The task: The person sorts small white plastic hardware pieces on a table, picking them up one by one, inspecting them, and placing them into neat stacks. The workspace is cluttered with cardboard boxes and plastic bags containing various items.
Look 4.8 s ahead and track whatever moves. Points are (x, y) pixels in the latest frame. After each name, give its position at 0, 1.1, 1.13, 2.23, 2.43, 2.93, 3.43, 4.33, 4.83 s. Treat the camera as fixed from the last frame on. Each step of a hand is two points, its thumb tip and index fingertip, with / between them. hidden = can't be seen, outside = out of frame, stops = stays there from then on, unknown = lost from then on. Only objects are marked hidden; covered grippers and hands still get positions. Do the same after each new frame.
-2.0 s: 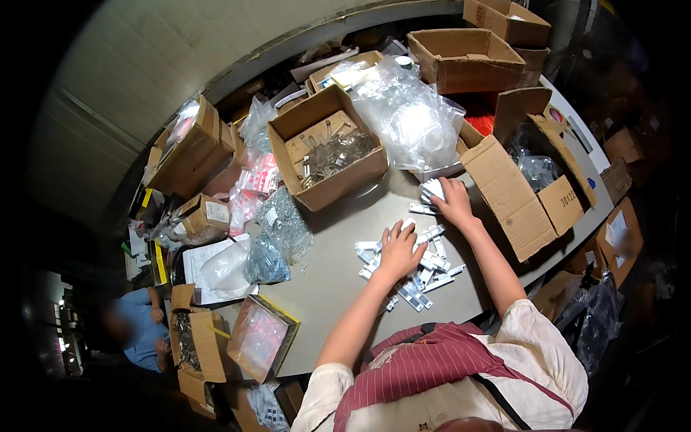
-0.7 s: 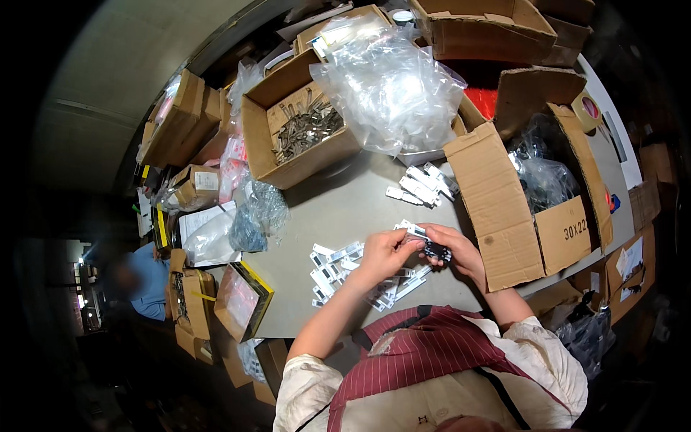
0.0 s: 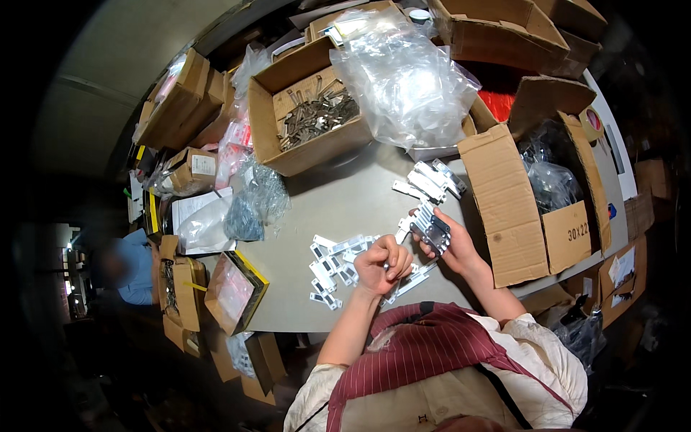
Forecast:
stack of white magnetic catches: (431, 229) (419, 237) (420, 239) (422, 239) (421, 239) (418, 235) (422, 233) (411, 238) (429, 223)
left hand: (385, 248)/(392, 260) (417, 237)/(408, 250) (414, 235)/(406, 248) (405, 235)/(398, 247) (407, 235)/(401, 248) (368, 232)/(370, 243) (411, 240)/(418, 248) (405, 256)/(405, 264) (411, 253)/(418, 260)
right hand: (439, 208)/(414, 214) (423, 220)/(411, 232) (424, 221)/(410, 233) (429, 217)/(403, 228) (426, 220)/(403, 230) (424, 216)/(402, 221) (422, 222)/(413, 218) (417, 226)/(402, 227) (440, 206)/(421, 205)

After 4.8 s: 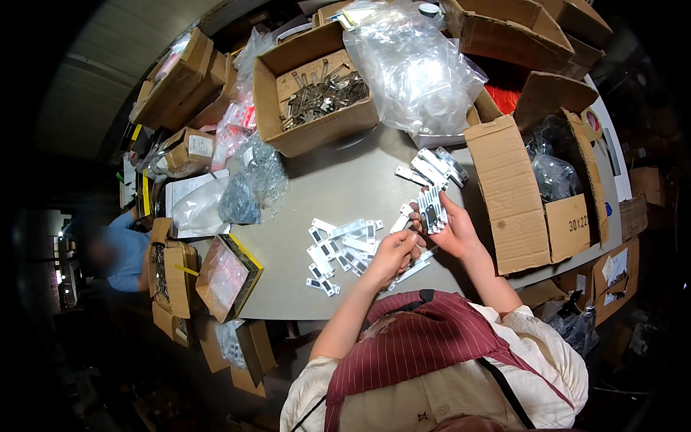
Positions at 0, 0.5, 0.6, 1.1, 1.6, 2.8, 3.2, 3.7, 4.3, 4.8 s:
stack of white magnetic catches: (432, 210) (429, 216) (430, 216) (427, 225) (426, 237) (432, 221) (420, 224) (416, 238) (419, 235) (419, 242)
left hand: (413, 239)/(419, 246) (419, 244)/(413, 225) (421, 245)/(414, 222) (410, 255)/(414, 232) (426, 259)/(423, 256) (398, 238)/(402, 242) (414, 254)/(406, 244) (419, 262)/(408, 246) (412, 264)/(402, 267) (410, 274)/(409, 280)
right hand: (443, 193)/(424, 191) (440, 197)/(420, 197) (439, 198)/(421, 197) (434, 208)/(418, 209) (427, 223)/(415, 218) (441, 206)/(420, 208) (429, 208)/(409, 211) (414, 218)/(407, 217) (410, 238)/(410, 235) (411, 245)/(412, 242)

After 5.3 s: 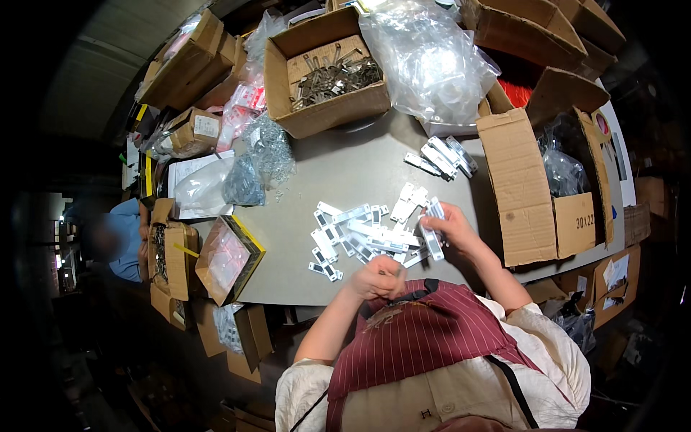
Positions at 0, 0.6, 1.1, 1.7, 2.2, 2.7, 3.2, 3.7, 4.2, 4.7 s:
stack of white magnetic catches: (432, 228) (428, 226) (423, 219) (422, 220) (421, 217) hidden hidden hidden hidden hidden
white magnetic catch: (422, 164) (422, 164) (422, 164) (422, 164) (422, 164) (419, 163) (419, 168) (430, 209) (436, 225) (429, 230)
bunch of small metal plates: hidden hidden hidden hidden hidden (392, 278) (396, 278) (415, 282) hidden hidden
left hand: (397, 279)/(395, 287) (415, 250)/(418, 262) (414, 240)/(410, 248) (415, 239)/(406, 245) (417, 240)/(409, 249) (375, 272)/(383, 282) (389, 277)/(391, 285) (435, 266)/(426, 288) (400, 242)/(397, 237) (399, 240)/(393, 238)
right hand: (422, 222)/(421, 222) (421, 204)/(415, 212) (415, 218)/(415, 217) (416, 221)/(414, 219) (417, 219)/(420, 211) (416, 177)/(422, 172) (423, 180)/(425, 163) (429, 202)/(428, 203) (433, 213)/(420, 210) (426, 210)/(417, 223)

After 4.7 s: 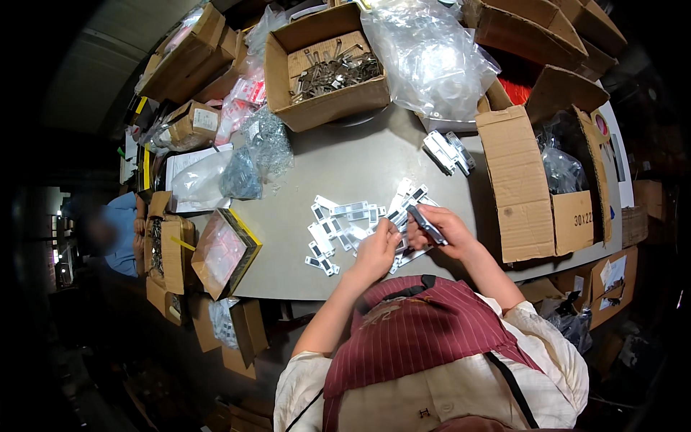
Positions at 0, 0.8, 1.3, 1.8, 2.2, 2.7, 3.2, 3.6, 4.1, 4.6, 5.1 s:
white magnetic catch: (426, 225) (404, 220) (411, 224) (418, 220) (421, 212) (413, 220) (442, 200) stops
white magnetic catch: hidden hidden hidden hidden hidden hidden hidden hidden (456, 156) (412, 223) (427, 239)
bunch of small metal plates: hidden hidden hidden (387, 235) (391, 245) (397, 258) (404, 273) (412, 268) (403, 260) hidden hidden
left hand: (396, 235)/(390, 232) (368, 228)/(372, 234) (371, 214)/(377, 229) (381, 215)/(394, 228) (414, 225)/(422, 244) (423, 242)/(421, 251) (417, 266)/(430, 275) (419, 238)/(429, 260) (411, 240)/(419, 248) (393, 212)/(404, 226) (407, 222)/(407, 240)
right hand: (424, 205)/(415, 217) (404, 207)/(397, 217) (411, 207)/(412, 211) (422, 201)/(416, 209) (424, 189)/(415, 198) (414, 204)/(412, 203) (443, 184)/(447, 182) (440, 159)/(443, 148) (447, 157)/(450, 155) (417, 227)/(414, 212) (416, 230)/(407, 225)

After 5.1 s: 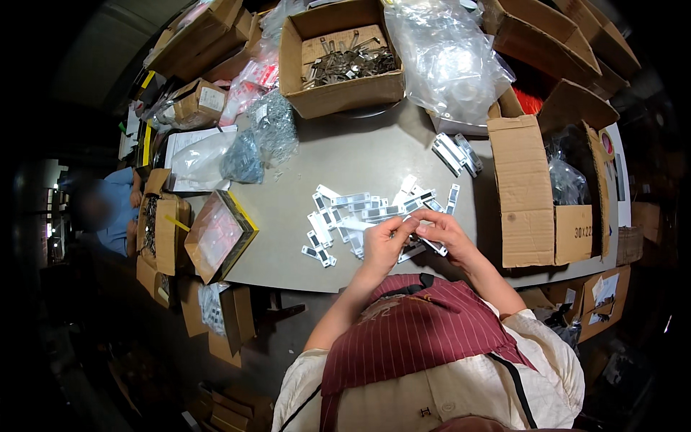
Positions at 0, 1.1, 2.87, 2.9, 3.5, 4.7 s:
white magnetic catch: (429, 238) (423, 214) (402, 158) stops
white magnetic catch: hidden hidden (432, 195) (430, 200) (438, 211) (431, 209)
left hand: (411, 218)/(409, 237) (435, 232)/(430, 253) (404, 204)/(411, 214) (403, 202)/(410, 214) (402, 211)/(404, 226) (427, 229)/(426, 247)
right hand: (420, 228)/(409, 222) (426, 211)/(419, 202) (435, 181)/(429, 194) (432, 186)/(426, 199) (436, 193)/(427, 208) (434, 192)/(419, 209)

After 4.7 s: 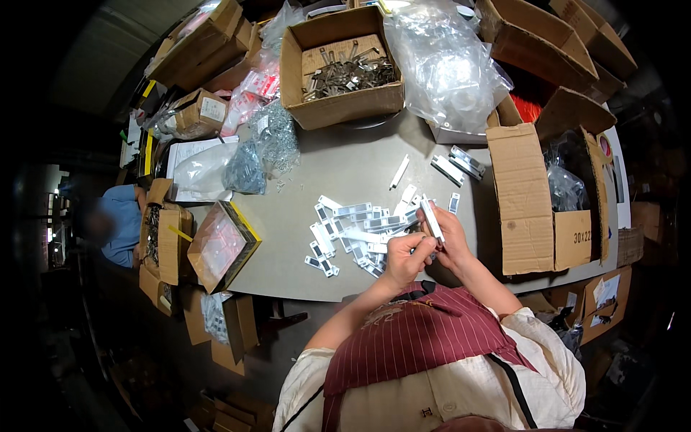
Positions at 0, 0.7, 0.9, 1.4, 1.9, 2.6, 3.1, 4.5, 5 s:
white magnetic catch: (432, 219) (366, 189) stops
small stack of white magnetic catches: (447, 171) (443, 171) (438, 204) (421, 228) (414, 222) (423, 234) (426, 220) (429, 211) (423, 205)
bunch of small metal plates: hidden (418, 252) hidden hidden hidden hidden (383, 248) (431, 264) (418, 258)
left hand: (428, 239)/(427, 257) (421, 226)/(429, 247) (404, 214)/(413, 234) (394, 207)/(407, 222) (392, 211)/(402, 221) (413, 227)/(399, 236) (388, 225)/(397, 236) (430, 254)/(422, 263) (419, 226)/(428, 249)
right hand: (434, 202)/(420, 219) (441, 173)/(448, 169) (438, 190)/(431, 197) (414, 221)/(407, 232) (413, 227)/(416, 223) (423, 219)/(408, 231) (433, 194)/(416, 214) (430, 198)/(421, 205) (422, 201)/(426, 198)

